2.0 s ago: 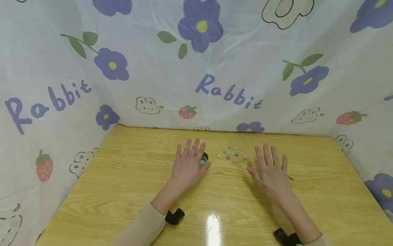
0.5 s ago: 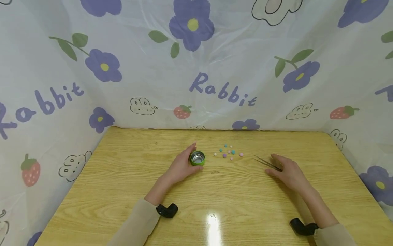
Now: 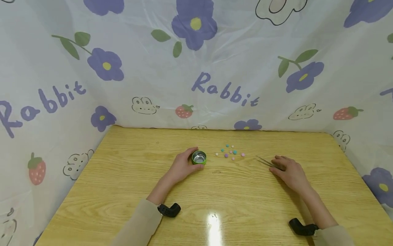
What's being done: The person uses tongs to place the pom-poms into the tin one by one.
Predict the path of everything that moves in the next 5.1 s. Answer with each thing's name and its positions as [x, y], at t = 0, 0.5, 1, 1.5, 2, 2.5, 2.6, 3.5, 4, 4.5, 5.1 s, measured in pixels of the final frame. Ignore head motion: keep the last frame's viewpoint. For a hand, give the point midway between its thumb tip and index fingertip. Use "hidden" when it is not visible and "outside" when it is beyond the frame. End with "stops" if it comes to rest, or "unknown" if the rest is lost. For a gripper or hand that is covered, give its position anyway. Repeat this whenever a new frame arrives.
metal tweezers: [271, 164] [269, 156] [270, 155] [268, 154] [255, 153] [248, 153] [247, 152] [245, 154] [246, 153] [235, 150] [216, 153]
large pink pom-pom: [243, 154] [243, 154] [243, 154] [243, 154] [243, 154] [243, 154] [243, 154] [243, 154] [243, 154] [234, 151] [212, 154]
right hand: [264, 164] [264, 163] [265, 164] [265, 161] [258, 159] [252, 160] [251, 160] [251, 161] [251, 161] [242, 159] [222, 161]

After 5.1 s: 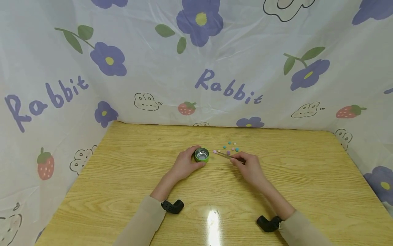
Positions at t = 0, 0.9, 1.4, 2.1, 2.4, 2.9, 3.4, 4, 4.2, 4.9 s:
metal tweezers: [229, 157] [219, 156] [218, 156] [232, 157] [242, 156] [249, 154] [253, 153] stops
large pink pom-pom: [215, 152] [204, 151] [203, 153] hidden hidden hidden hidden hidden hidden hidden
right hand: [224, 159] [213, 157] [212, 157] [227, 156] [236, 156] [243, 155] stops

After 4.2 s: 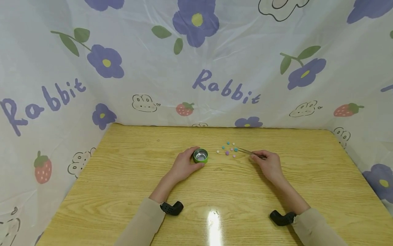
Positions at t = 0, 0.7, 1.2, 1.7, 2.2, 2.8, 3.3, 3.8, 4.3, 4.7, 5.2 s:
metal tweezers: [252, 153] [251, 154] [250, 152] [236, 152] [225, 154] [218, 155] [217, 156] [217, 156] [218, 156] [222, 156] [236, 153]
large blue pom-pom: [236, 150] [236, 150] [234, 148] [219, 149] [208, 150] [201, 152] [200, 153] [200, 154] [203, 155] stops
right hand: [245, 154] [244, 154] [243, 153] [229, 153] [219, 155] [212, 157] [211, 157] [211, 158] [212, 157] [216, 157] [227, 154]

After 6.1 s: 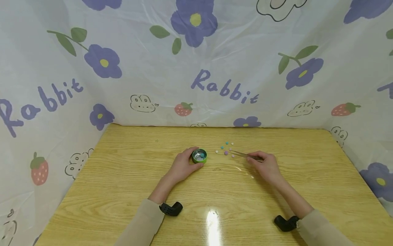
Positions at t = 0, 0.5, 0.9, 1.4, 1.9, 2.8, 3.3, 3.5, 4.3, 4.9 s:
metal tweezers: [247, 156] [249, 158] [249, 158] [249, 158] [249, 158] [248, 157] [240, 155] [236, 155] [220, 155] [217, 156]
small pink pom-pom: [233, 156] [233, 156] [233, 156] [233, 156] [234, 156] [233, 153] [223, 152] [219, 152] [204, 153] hidden
right hand: [241, 156] [243, 158] [243, 159] [242, 158] [242, 159] [241, 158] [234, 157] [230, 156] [215, 157] [211, 158]

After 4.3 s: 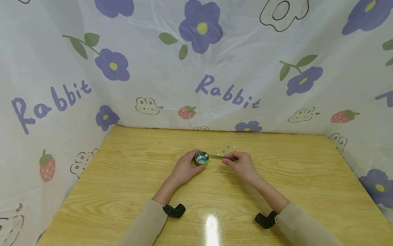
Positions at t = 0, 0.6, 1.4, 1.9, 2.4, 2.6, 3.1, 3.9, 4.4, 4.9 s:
metal tweezers: [222, 158] [219, 158] [233, 161] [244, 159] [250, 153] [249, 151] stops
right hand: [217, 159] [213, 160] [228, 162] [236, 159] [244, 154] [244, 153] stops

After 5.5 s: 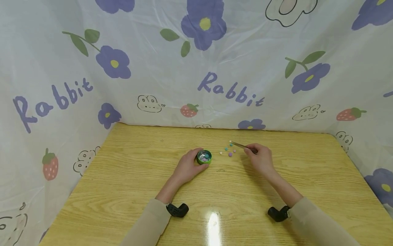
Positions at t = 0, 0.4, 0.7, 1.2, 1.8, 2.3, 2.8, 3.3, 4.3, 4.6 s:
metal tweezers: [244, 147] [236, 150] [233, 150] [227, 154] [222, 158] [224, 158] [230, 156] [236, 155] [241, 153] [240, 153]
small cream pom-pom: [230, 141] [220, 143] [218, 144] [211, 150] [206, 155] hidden hidden hidden hidden hidden
right hand: [239, 148] [230, 151] [227, 151] [222, 155] [217, 159] [218, 159] [223, 156] [230, 155] [235, 154] [235, 154]

